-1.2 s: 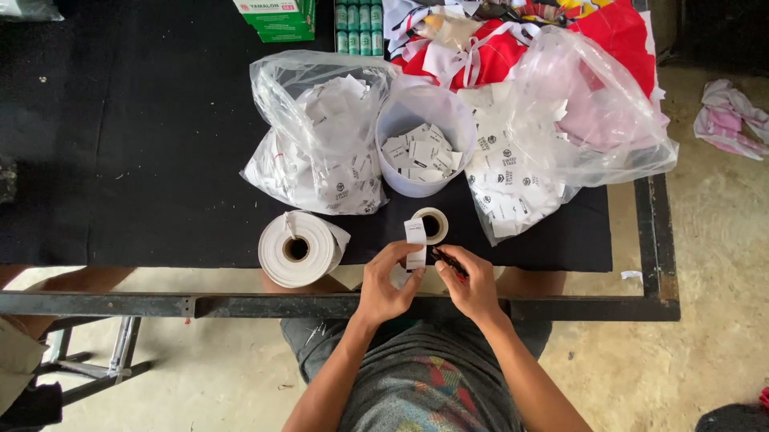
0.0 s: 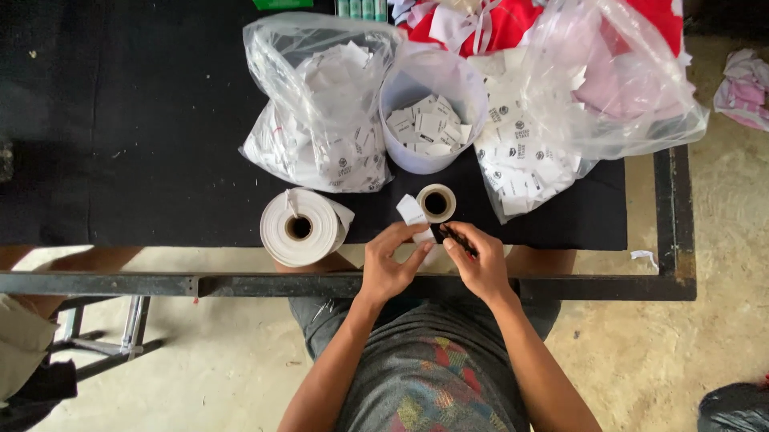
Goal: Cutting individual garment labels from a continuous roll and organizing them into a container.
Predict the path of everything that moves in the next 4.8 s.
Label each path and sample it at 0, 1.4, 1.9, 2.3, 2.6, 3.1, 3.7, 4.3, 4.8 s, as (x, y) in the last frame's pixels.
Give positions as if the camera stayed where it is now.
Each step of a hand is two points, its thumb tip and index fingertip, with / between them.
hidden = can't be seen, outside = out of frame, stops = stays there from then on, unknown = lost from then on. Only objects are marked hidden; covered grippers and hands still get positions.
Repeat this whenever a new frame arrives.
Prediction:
black and red thread snips: (457, 239) (445, 248) (444, 246) (443, 246) (444, 247) stops
left hand: (432, 241)/(429, 228) (432, 245)/(437, 234) (431, 244)/(434, 233) (431, 245)/(436, 234) (432, 246)/(436, 235) (429, 246)/(435, 234) (434, 247)/(438, 238) stops
right hand: (444, 236)/(441, 227) (447, 248)/(431, 240) (445, 248)/(430, 239) (445, 248)/(430, 241) (444, 249)/(430, 243) (445, 248)/(429, 241) (450, 250)/(436, 244) (448, 256)/(434, 248) (447, 257)/(434, 248)

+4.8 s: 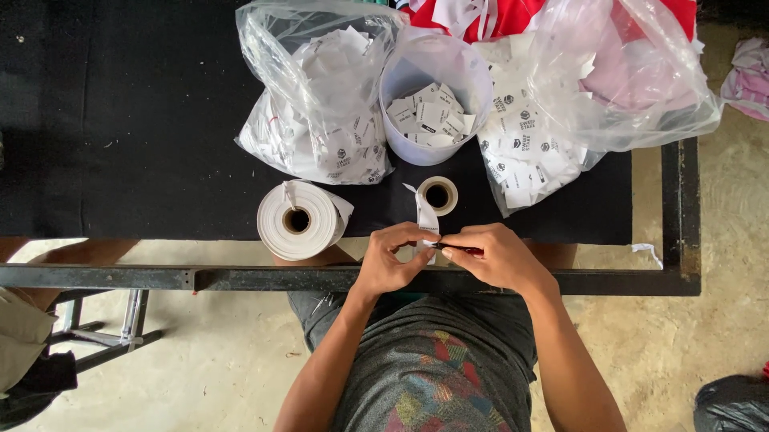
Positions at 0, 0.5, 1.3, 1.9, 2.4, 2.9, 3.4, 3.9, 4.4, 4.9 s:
left hand: (435, 249)/(441, 239) (434, 248)/(441, 238) (436, 249)/(442, 237) (435, 249)/(442, 238) (429, 242)/(440, 223) (385, 222)/(405, 234) (430, 238)/(437, 233) (434, 242)/(436, 233) stops

